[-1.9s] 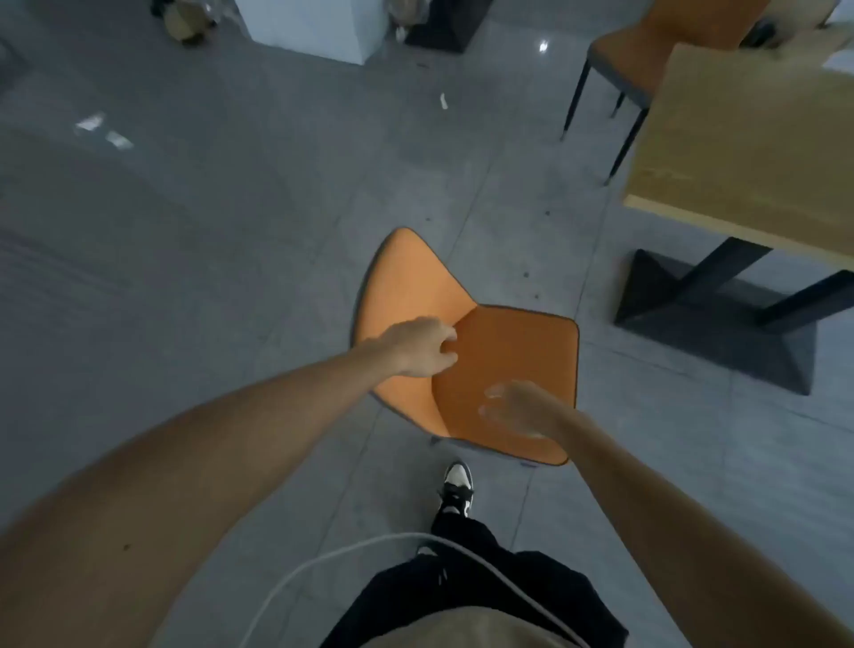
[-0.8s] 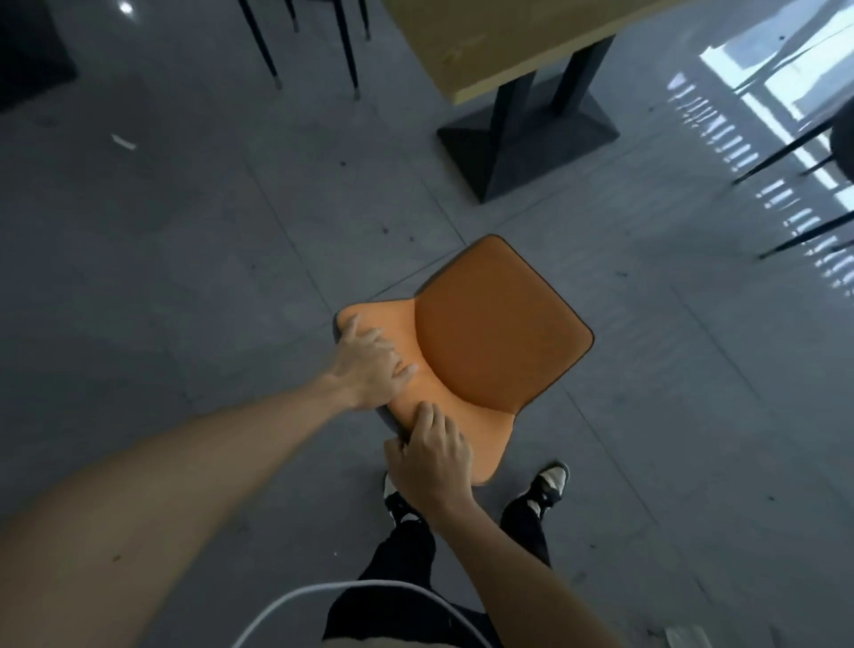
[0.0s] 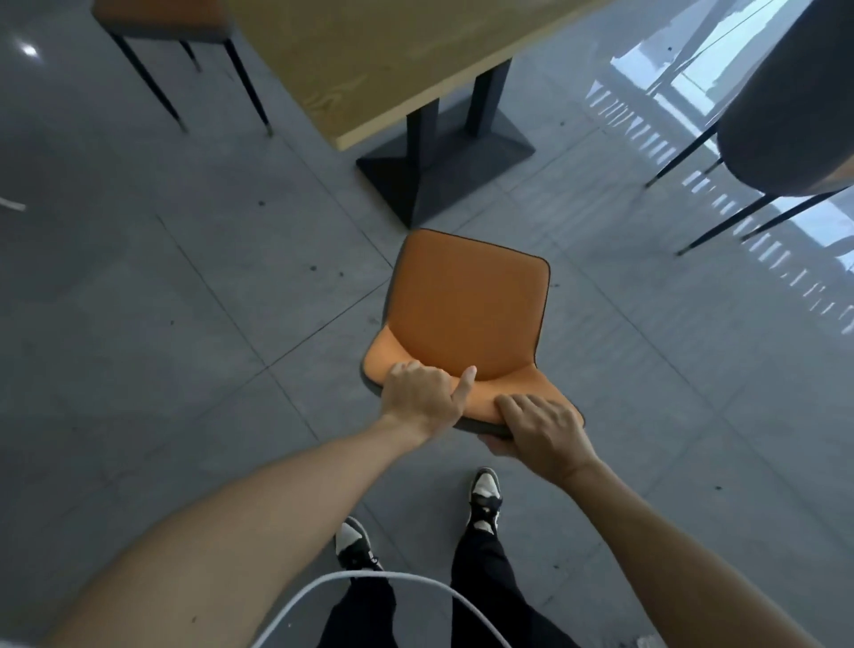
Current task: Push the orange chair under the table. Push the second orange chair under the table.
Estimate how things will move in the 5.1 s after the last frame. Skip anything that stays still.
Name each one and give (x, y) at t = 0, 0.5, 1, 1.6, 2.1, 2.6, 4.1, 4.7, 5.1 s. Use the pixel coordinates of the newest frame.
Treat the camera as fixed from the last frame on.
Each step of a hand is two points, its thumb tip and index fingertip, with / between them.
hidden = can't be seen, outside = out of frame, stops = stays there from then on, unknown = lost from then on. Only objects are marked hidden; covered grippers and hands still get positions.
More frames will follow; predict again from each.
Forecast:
orange chair with grey back: (463, 334) (526, 213) (542, 162) (589, 130) (564, 125) (574, 128) (719, 53) stops
orange chair with grey back: (790, 120) (790, 120) (790, 120) (790, 120) (790, 120) (790, 120) outside outside outside
left hand: (468, 374)/(429, 410) (542, 233)/(521, 265) (557, 185)/(551, 215) (615, 141)/(626, 177) (579, 141)/(599, 165) (612, 134)/(619, 169) outside outside outside
right hand: (482, 426)/(514, 419) (580, 275)/(589, 261) (605, 202)/(624, 202) (658, 134)/(682, 140) (631, 133)/(656, 139) (651, 119)/(675, 129) outside outside outside

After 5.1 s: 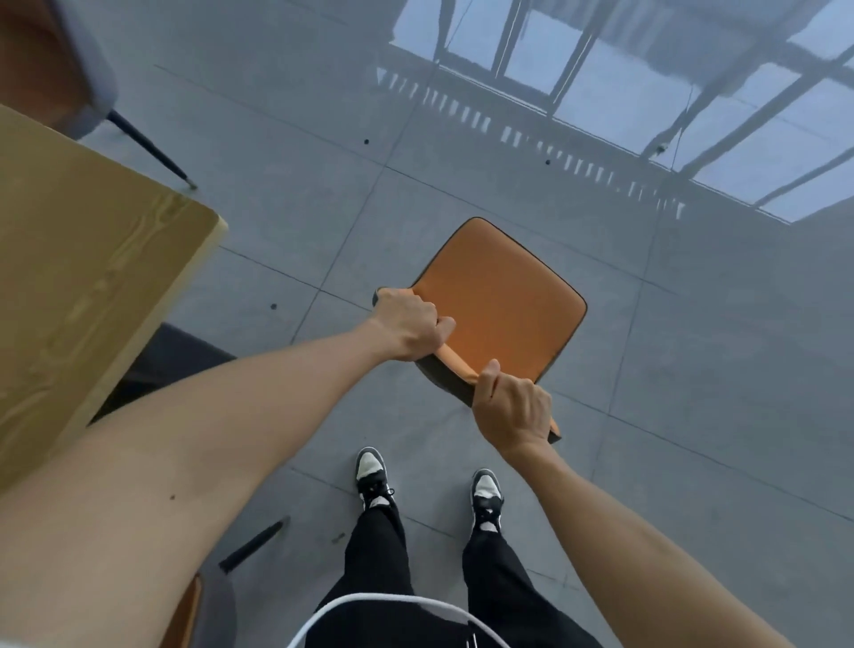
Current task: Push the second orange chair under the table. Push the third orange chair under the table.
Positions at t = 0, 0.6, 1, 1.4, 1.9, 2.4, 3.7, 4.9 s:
orange chair with grey back: (487, 321) (469, 350) (420, 456) (383, 503) (285, 476) (229, 454) outside outside
orange chair with grey back: (51, 73) (51, 73) (51, 73) (51, 73) (51, 73) (51, 73) (51, 73) outside
left hand: (444, 315)/(413, 336) (433, 393)/(428, 430) (408, 530)/(441, 565) (404, 579)/(432, 605) (286, 574)/(329, 601) (232, 529)/(276, 555) outside outside
right hand: (496, 361)/(493, 406) (503, 375)/(542, 401) (474, 468)/(523, 469) (445, 483)/(483, 473) (350, 472)/(387, 462) (292, 436)/(328, 426) outside outside

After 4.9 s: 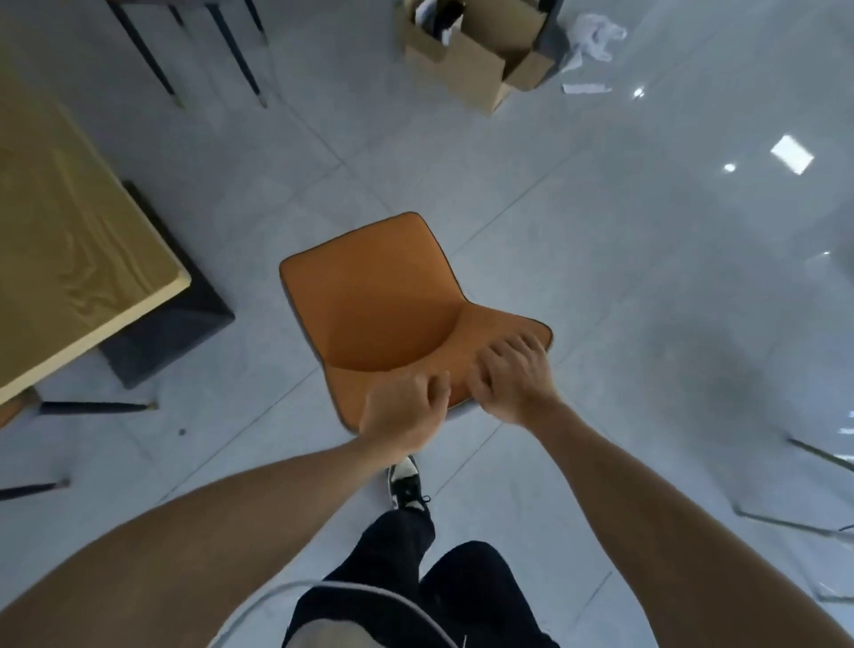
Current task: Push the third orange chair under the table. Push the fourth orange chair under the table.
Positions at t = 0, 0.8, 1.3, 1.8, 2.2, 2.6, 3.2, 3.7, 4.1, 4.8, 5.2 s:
orange chair with grey back: (398, 327) (380, 203) (329, 138) (284, 125) (306, 114) (320, 116) (260, 120) (224, 139) (215, 129) (207, 117) (207, 117)
left hand: (443, 373)/(426, 408) (447, 147)/(446, 192) (382, 0)/(397, 57) outside/(287, 8) outside outside outside outside outside outside outside
right hand: (479, 365)/(497, 379) (467, 128)/(489, 142) outside outside outside outside outside outside outside outside outside

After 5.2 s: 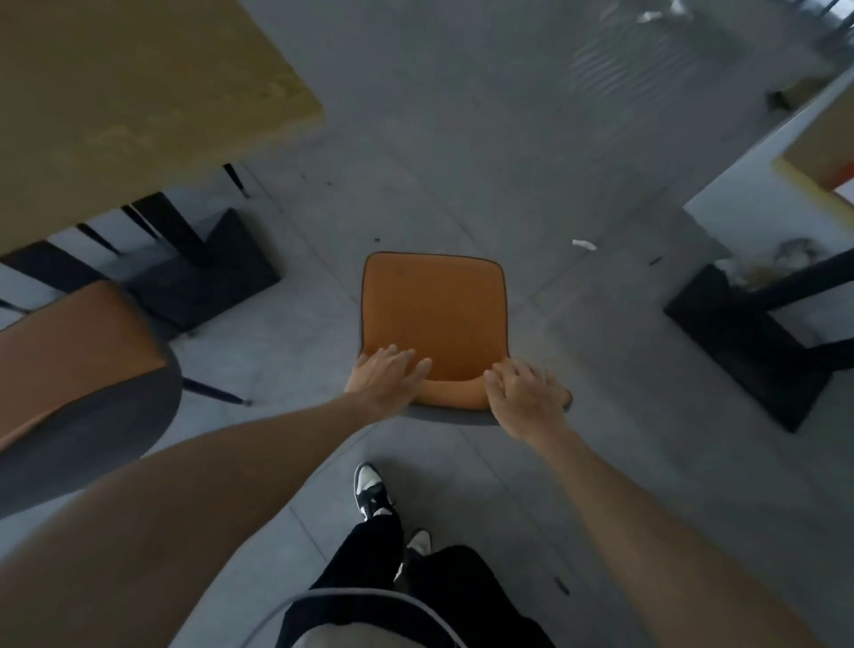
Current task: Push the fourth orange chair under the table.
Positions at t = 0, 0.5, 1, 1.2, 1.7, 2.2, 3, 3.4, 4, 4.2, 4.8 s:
orange chair with grey back: (77, 387) (77, 387) (77, 387) (77, 387) (77, 387) (77, 387) (77, 387) (41, 413) (48, 418) stops
orange chair with grey back: (438, 341) (441, 345) (417, 331) (374, 326) (292, 298) (274, 275) (279, 278) (282, 277) (283, 288) (276, 297) (262, 307)
left hand: (427, 359)/(414, 365) (429, 377)/(411, 401) (399, 366)/(388, 390) (349, 360)/(338, 385) (239, 321)/(236, 345) (198, 276)/(203, 303) (142, 287)/(162, 317) (104, 403)/(70, 403) (50, 438)/(67, 424) (41, 453)/(58, 438) (30, 446)/(46, 434)
right hand: (490, 371)/(495, 378) (486, 387)/(507, 414) (470, 358)/(497, 380) (421, 345)/(445, 361) (310, 283)/(331, 293) (276, 245)/(302, 259) (268, 251)/(289, 263) (203, 341)/(199, 305) (173, 341)/(167, 341) (161, 353)/(152, 352) (145, 372)/(131, 374)

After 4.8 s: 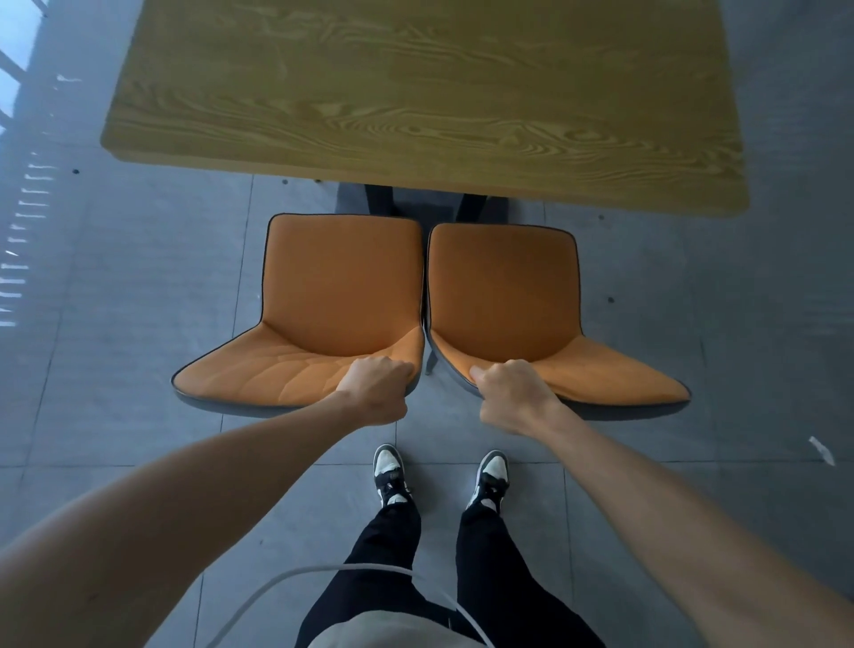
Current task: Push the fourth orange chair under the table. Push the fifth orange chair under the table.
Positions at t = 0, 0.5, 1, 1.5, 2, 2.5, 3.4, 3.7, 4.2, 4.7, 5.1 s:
orange chair with grey back: (331, 315) (330, 318) (334, 313) (332, 310) (333, 310) (334, 302) (351, 317) stops
orange chair with grey back: (514, 321) (513, 312) (514, 316) (512, 307) (514, 313) (514, 308) (527, 296) stops
left hand: (384, 390)/(396, 386) (383, 393)/(397, 388) (384, 381)/(398, 377) (387, 390)/(395, 369) (374, 389)/(363, 383) (401, 387)/(373, 373) outside outside outside outside outside
right hand: (501, 398)/(495, 395) (498, 384)/(492, 382) (497, 379)/(490, 376) (490, 375)/(484, 369) (499, 387)/(496, 378) (463, 355)/(479, 363) (31, 210)/(73, 210) outside outside outside outside

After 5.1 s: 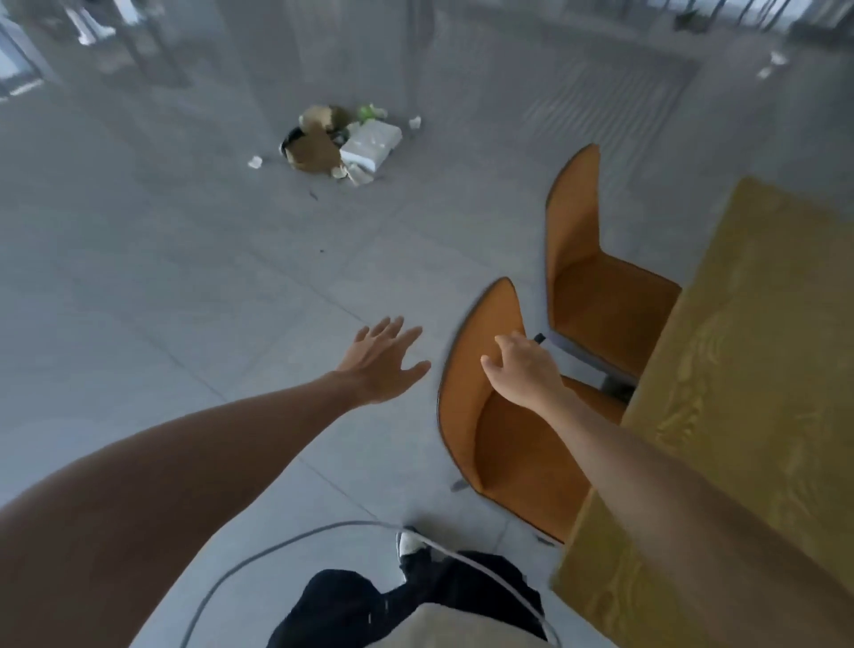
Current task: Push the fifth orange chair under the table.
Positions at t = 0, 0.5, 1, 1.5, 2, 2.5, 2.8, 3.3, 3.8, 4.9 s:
orange chair with grey back: (598, 281) (598, 281) (598, 281) (600, 254) (599, 256) (597, 262) (599, 260) (598, 257) (607, 257) (600, 260)
orange chair with grey back: (507, 428) (507, 428) (507, 428) (534, 379) (533, 377) (543, 350) (553, 344) (541, 337) (545, 341) (547, 341)
left hand: (429, 359)/(417, 323) (441, 236)/(454, 214) (529, 210)/(552, 202) (545, 221)/(545, 219) (548, 206)/(549, 210) (546, 210)/(550, 226) (548, 211)/(554, 229) (549, 208)/(549, 211) (558, 207)/(558, 208) (549, 213)/(549, 215)
right hand: (484, 356)/(501, 339) (498, 272)/(512, 285) (525, 274)/(513, 291) (517, 286)/(496, 301) (499, 283)/(510, 292) (509, 260)/(510, 260) (519, 253)/(521, 254) stops

